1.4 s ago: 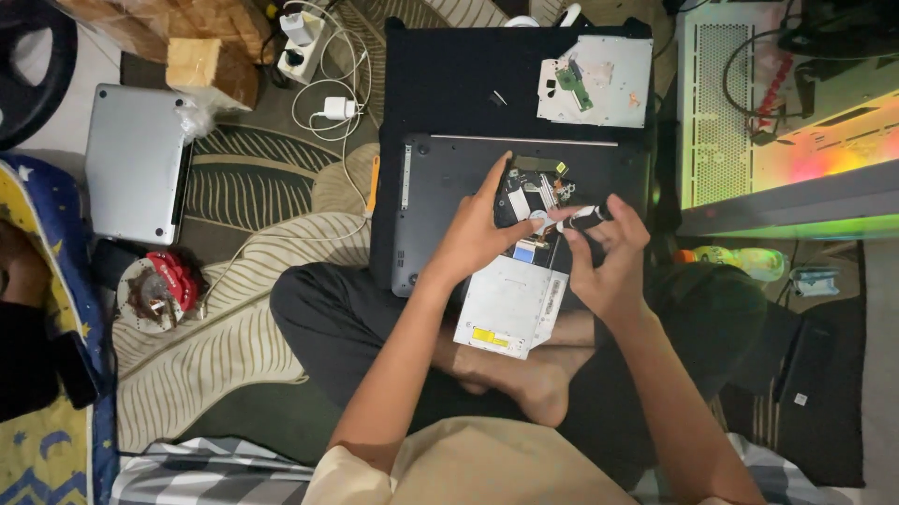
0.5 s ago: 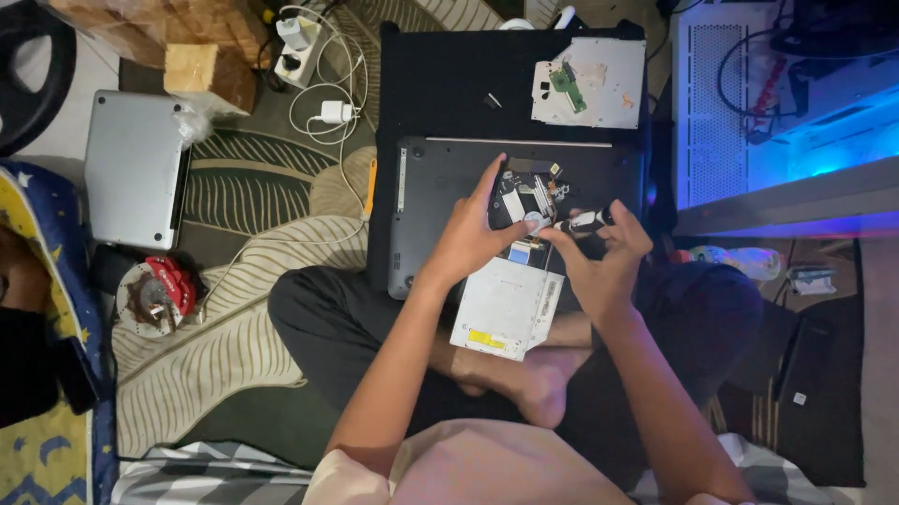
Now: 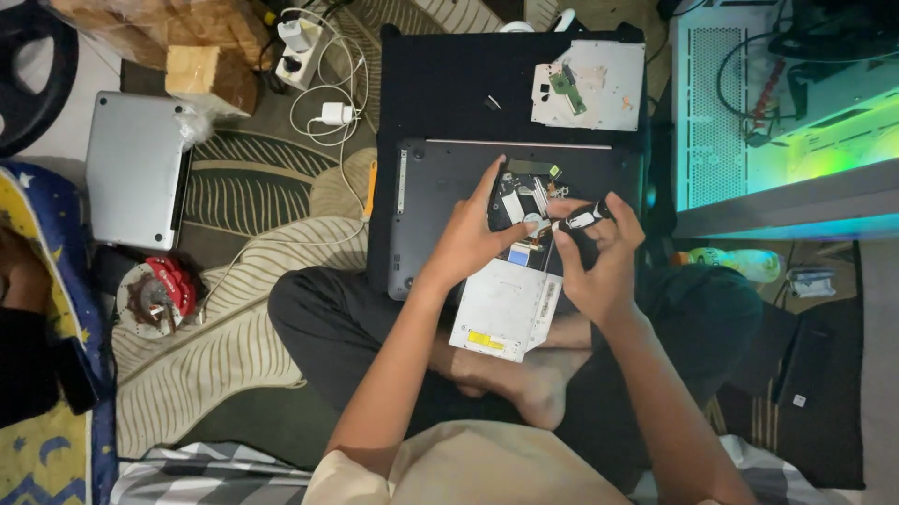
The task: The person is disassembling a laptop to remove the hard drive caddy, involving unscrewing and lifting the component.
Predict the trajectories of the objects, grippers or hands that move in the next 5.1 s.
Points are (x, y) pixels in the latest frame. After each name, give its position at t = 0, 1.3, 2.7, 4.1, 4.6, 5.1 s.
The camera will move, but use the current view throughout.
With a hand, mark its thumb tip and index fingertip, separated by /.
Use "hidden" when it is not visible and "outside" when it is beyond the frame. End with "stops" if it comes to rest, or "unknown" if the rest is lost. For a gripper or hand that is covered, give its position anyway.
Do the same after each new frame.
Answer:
right hand: (562, 231)/(616, 192) (574, 246)/(617, 223) (568, 246)/(616, 225) stops

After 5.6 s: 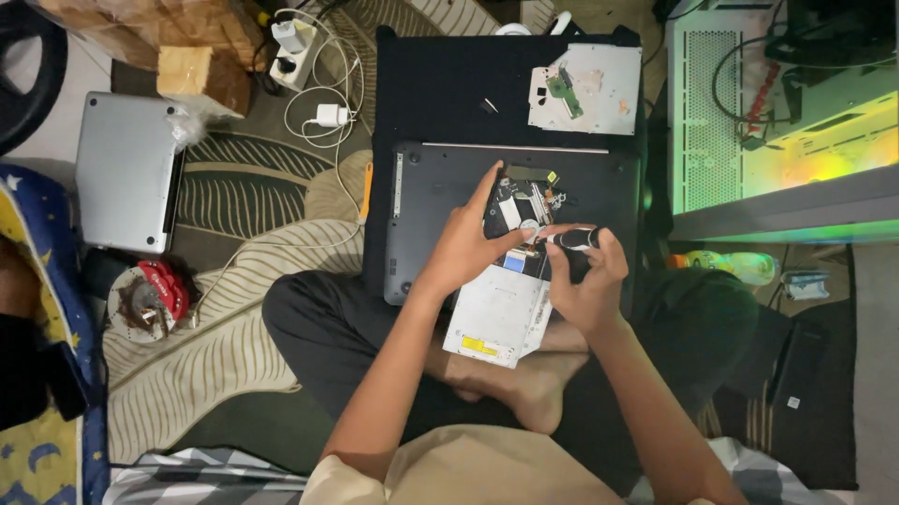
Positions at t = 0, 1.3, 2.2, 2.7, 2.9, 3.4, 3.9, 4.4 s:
opened silver and black optical drive: (511, 268) (512, 246) stops
black and white screwdriver: (572, 238) (668, 116) (599, 200) (598, 202) (597, 203) (589, 207) (601, 200) (591, 204)
left hand: (536, 236)/(502, 162) (516, 213)/(520, 206) (541, 224)/(537, 209) (538, 221)/(535, 215) (536, 221)/(535, 215) (532, 221)/(533, 217) (531, 216)/(530, 210) (532, 217)/(530, 211)
right hand: (568, 254)/(617, 237) (623, 122)/(727, 90) (578, 206)/(665, 164) (571, 213)/(654, 172) (574, 214)/(657, 177) (564, 214)/(651, 182) (580, 208)/(668, 180) (566, 214)/(655, 179)

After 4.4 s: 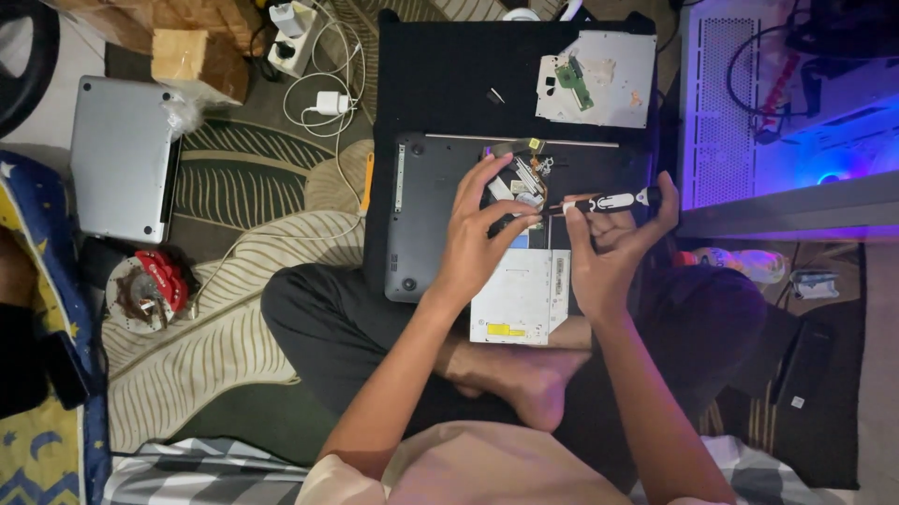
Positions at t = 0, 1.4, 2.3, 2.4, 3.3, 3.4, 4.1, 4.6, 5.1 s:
black and white screwdriver: (601, 203) (600, 197) (581, 193) stops
right hand: (574, 214)/(670, 180) (572, 212)/(656, 172) (562, 203)/(622, 172) (563, 204)/(618, 174) (573, 206)/(645, 180) (567, 206)/(633, 178) stops

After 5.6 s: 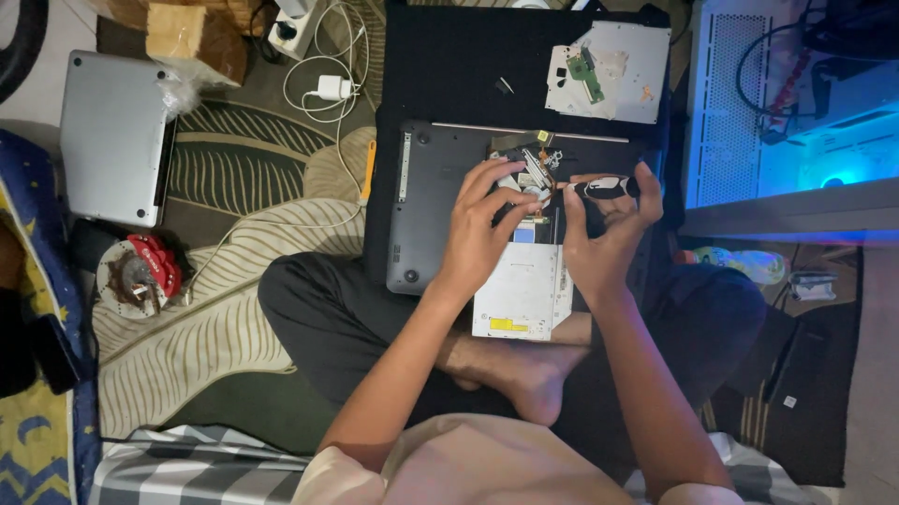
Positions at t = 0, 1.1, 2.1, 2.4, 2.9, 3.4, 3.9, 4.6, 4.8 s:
black and white screwdriver: (596, 187) (567, 178) (569, 165) (578, 165) (569, 178) (576, 170) (576, 183) stops
right hand: (575, 194)/(647, 166) (565, 195)/(593, 148) (563, 186)/(591, 125) (562, 184)/(605, 124) (550, 191)/(596, 143) (560, 187)/(595, 133) (554, 194)/(605, 150) (563, 194)/(598, 150) (562, 192)/(596, 151)

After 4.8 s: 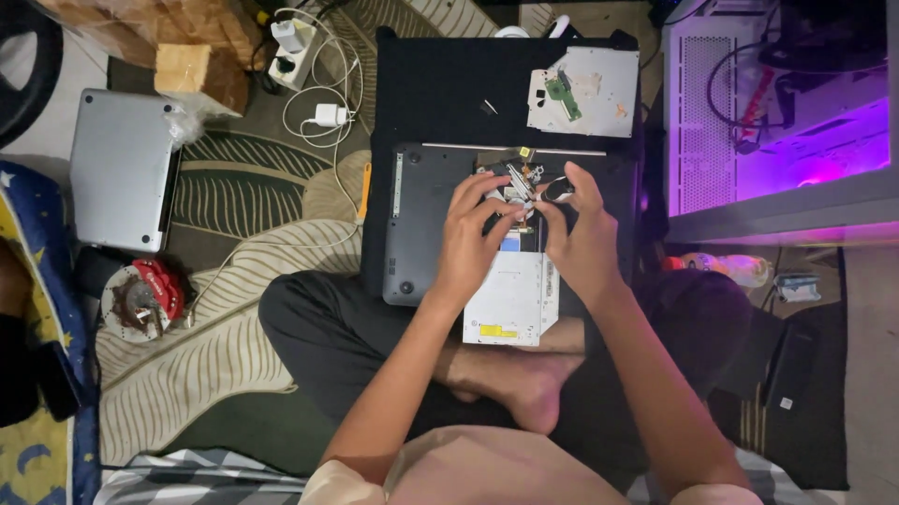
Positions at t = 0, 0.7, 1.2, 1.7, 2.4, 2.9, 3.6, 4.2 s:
black and white screwdriver: (555, 189) (590, 202) (585, 202) (584, 206) (574, 207) (555, 209) (536, 208) (519, 193)
left hand: (522, 213)/(521, 208) (526, 218)/(519, 211) (528, 218)/(519, 213) (531, 219)/(519, 215) (529, 220)/(518, 211) (491, 207)/(497, 199) stops
right hand: (544, 202)/(572, 162) (563, 215)/(650, 178) (555, 215)/(638, 179) (555, 212)/(641, 181) (544, 216)/(629, 178) (535, 223)/(592, 187) (528, 217)/(569, 180) (518, 212)/(532, 163)

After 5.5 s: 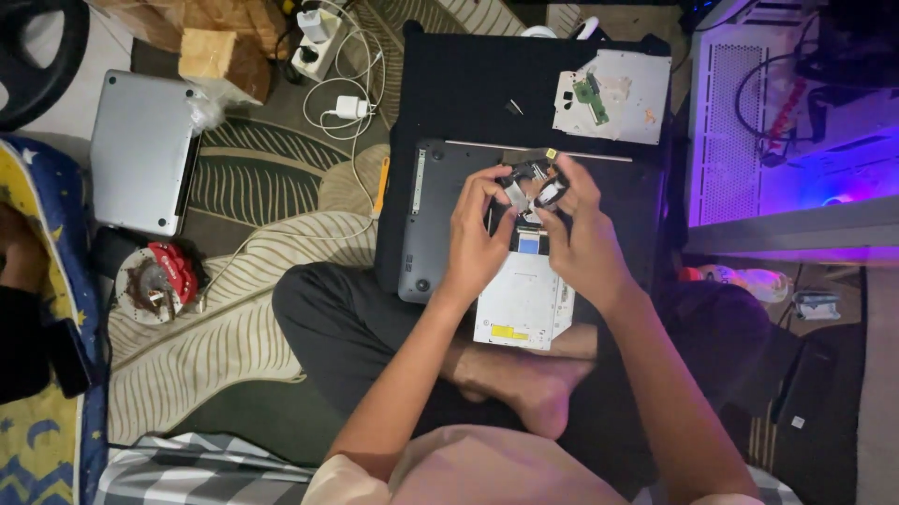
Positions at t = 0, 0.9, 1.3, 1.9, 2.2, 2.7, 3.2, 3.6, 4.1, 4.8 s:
black and white screwdriver: (549, 192) (547, 190) (540, 199) (544, 200) (543, 204) (536, 203) (538, 203) (539, 205) (599, 224) (486, 225)
left hand: (514, 207)/(501, 207) (513, 206)/(503, 207) (513, 206)/(502, 209) (515, 206)/(503, 209) (512, 208)/(504, 209) (513, 206)/(504, 209) (513, 207)/(505, 212) (512, 208)/(506, 214) (509, 196)/(499, 186) (513, 240)/(504, 210)
right hand: (544, 212)/(567, 159) (535, 210)/(561, 157) (529, 215)/(552, 170) (531, 211)/(558, 165) (537, 221)/(559, 176) (530, 218)/(547, 173) (529, 218)/(552, 174) (533, 218)/(556, 179) (568, 254)/(662, 188) (676, 212)/(682, 202)

